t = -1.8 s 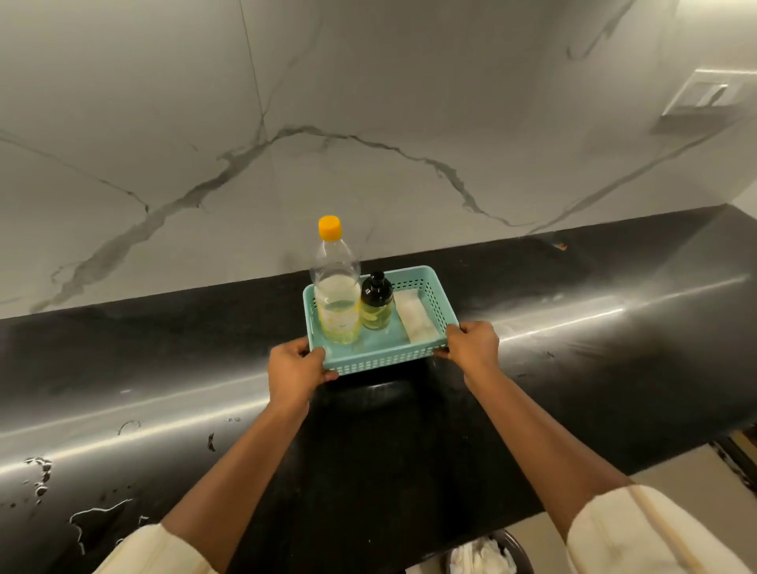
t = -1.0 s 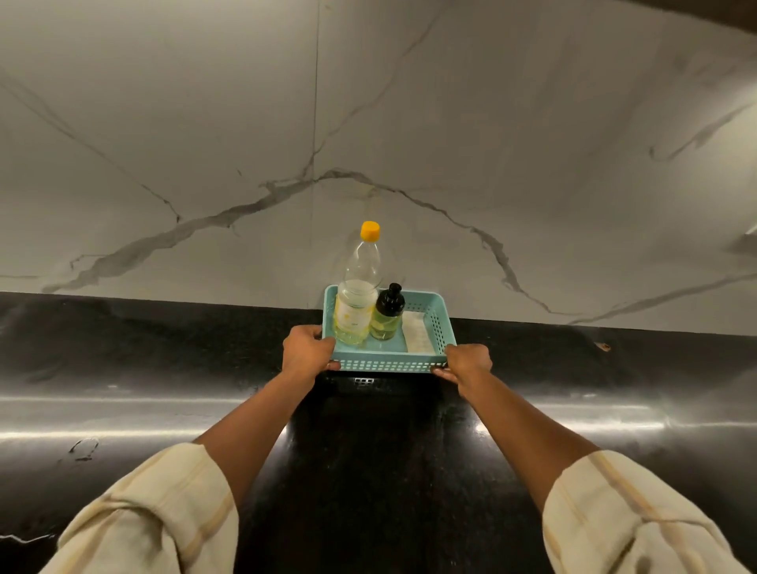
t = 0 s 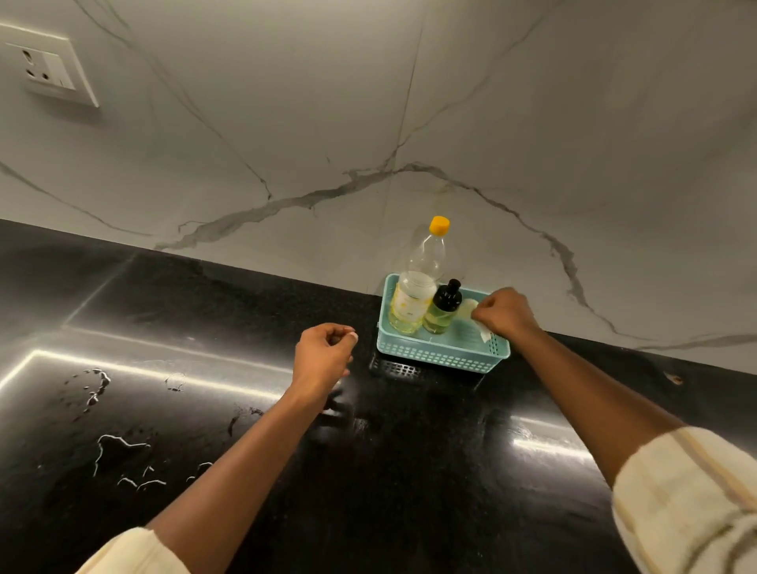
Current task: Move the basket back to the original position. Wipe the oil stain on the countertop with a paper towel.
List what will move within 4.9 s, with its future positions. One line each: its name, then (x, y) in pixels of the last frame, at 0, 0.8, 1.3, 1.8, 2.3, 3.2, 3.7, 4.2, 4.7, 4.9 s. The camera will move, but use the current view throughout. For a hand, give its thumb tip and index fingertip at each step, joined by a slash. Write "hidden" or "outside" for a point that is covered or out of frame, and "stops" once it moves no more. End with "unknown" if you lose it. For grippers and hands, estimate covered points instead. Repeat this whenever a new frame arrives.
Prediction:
white paper towel: (475, 318) (323, 500) (256, 453) (331, 509) (2, 495) (53, 467) (177, 379) (350, 506) outside outside
left hand: (351, 335)/(354, 333) (227, 440)/(232, 432) (36, 465)/(51, 453) (30, 444)/(49, 431) outside outside outside outside outside outside
right hand: (477, 317)/(480, 319) (354, 495)/(352, 472) (226, 473)/(287, 436) (306, 550)/(358, 505) outside/(7, 504) outside/(93, 476) (168, 410)/(229, 388) (338, 518)/(382, 504) outside/(18, 371) outside

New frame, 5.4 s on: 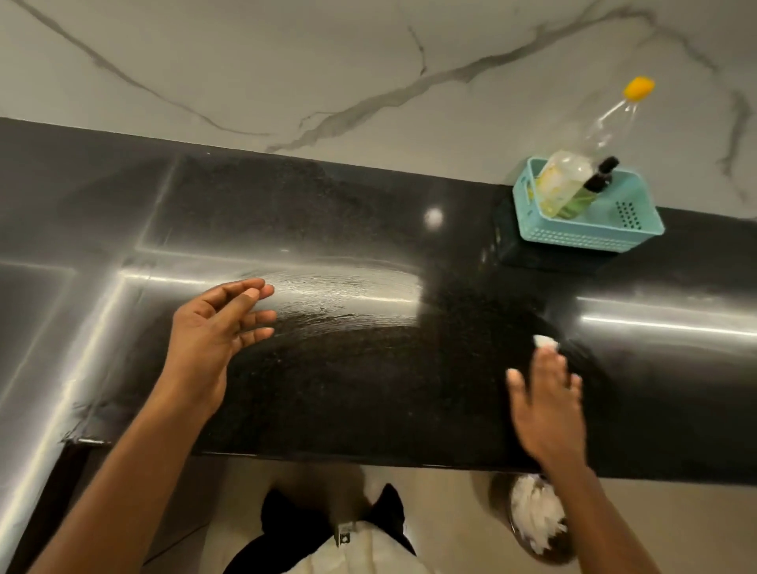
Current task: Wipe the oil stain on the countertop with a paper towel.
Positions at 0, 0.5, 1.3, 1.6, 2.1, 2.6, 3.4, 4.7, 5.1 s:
white paper towel: (545, 344) (448, 282) (383, 368) (387, 370) (381, 379) (423, 385) (493, 338) (523, 303) (536, 311)
left hand: (251, 294)/(261, 285) (238, 312)/(248, 302) (331, 347)/(332, 335) (386, 369)/(380, 363) (347, 367)/(345, 366) (383, 375)/(383, 366) (300, 338)/(307, 331) (284, 318)/(293, 312) (245, 305)/(255, 298)
right hand: (516, 375)/(544, 356) (405, 308)/(442, 290) (397, 379)/(388, 353) (388, 369)/(390, 354) (410, 370)/(415, 354) (436, 371)/(421, 361) (463, 337)/(479, 313) (505, 327)/(522, 309) (223, 400)/(227, 398)

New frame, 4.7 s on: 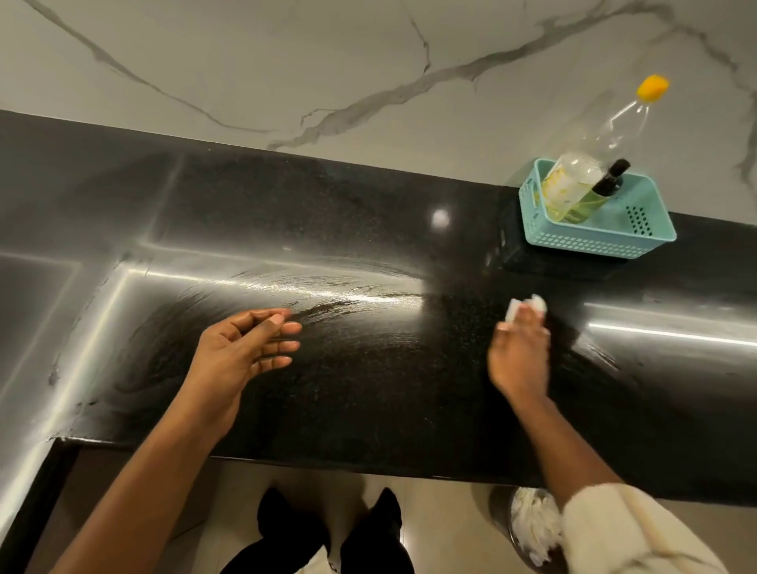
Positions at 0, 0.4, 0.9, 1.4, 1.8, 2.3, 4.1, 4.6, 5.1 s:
white paper towel: (526, 309) (540, 318) (557, 330) (649, 416) (659, 391) (351, 290) (559, 309) (531, 356) (522, 322)
left hand: (276, 319)/(286, 313) (235, 306)/(246, 298) (297, 311)/(305, 304) (335, 314)/(344, 307) (335, 312)/(345, 306) (320, 297)/(329, 290) (306, 317)/(315, 306) (309, 305)/(320, 298) (232, 314)/(244, 308)
right hand: (506, 333)/(525, 315) (213, 402)/(219, 399) (529, 361)/(544, 336) (646, 413)/(665, 394) (642, 405)/(652, 416) (357, 325)/(351, 316) (531, 339)/(528, 325) (542, 376)/(525, 377) (519, 357)/(512, 341)

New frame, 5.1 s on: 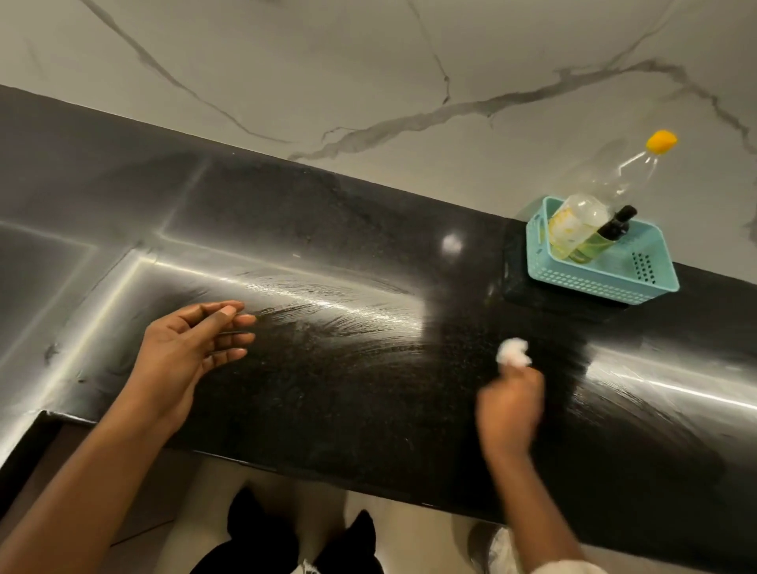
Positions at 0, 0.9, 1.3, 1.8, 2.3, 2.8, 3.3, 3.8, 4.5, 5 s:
white paper towel: (513, 354) (402, 285) (78, 378) (278, 248) (295, 241) (401, 284) (508, 328) (132, 328) (227, 330) (623, 479)
left hand: (227, 310)/(240, 306) (121, 270)/(136, 266) (75, 231)/(96, 227) (27, 249)/(52, 244) (16, 236)/(39, 233) outside/(25, 232) (79, 246)/(98, 243) (103, 241)/(123, 239) (170, 263)/(184, 262) (240, 281)/(255, 279)
right hand: (506, 389)/(501, 373) (409, 315)/(404, 312) (161, 358)/(157, 357) (288, 275)/(284, 275) (317, 259)/(316, 261) (75, 362)/(76, 356) (509, 369)/(516, 364) (168, 343)/(166, 331) (217, 362)/(210, 354) (601, 519)/(602, 496)

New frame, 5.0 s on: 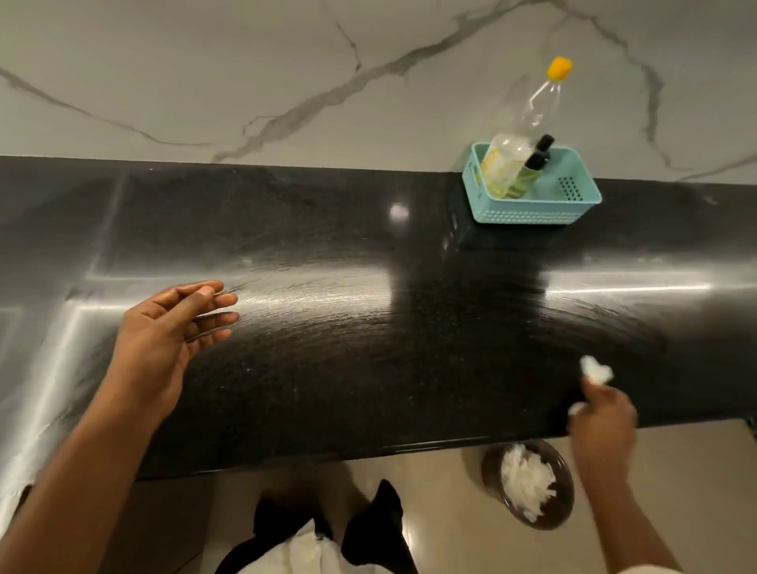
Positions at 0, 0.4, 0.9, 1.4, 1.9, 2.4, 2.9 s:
white paper towel: (595, 373) (644, 362) (703, 349) (305, 410) (442, 230) (43, 369) (231, 397)
left hand: (207, 292)/(221, 287) (296, 282)/(309, 277) (318, 295)/(327, 288) (307, 322)/(311, 310) (118, 411)/(135, 390) outside (206, 375)/(209, 362)

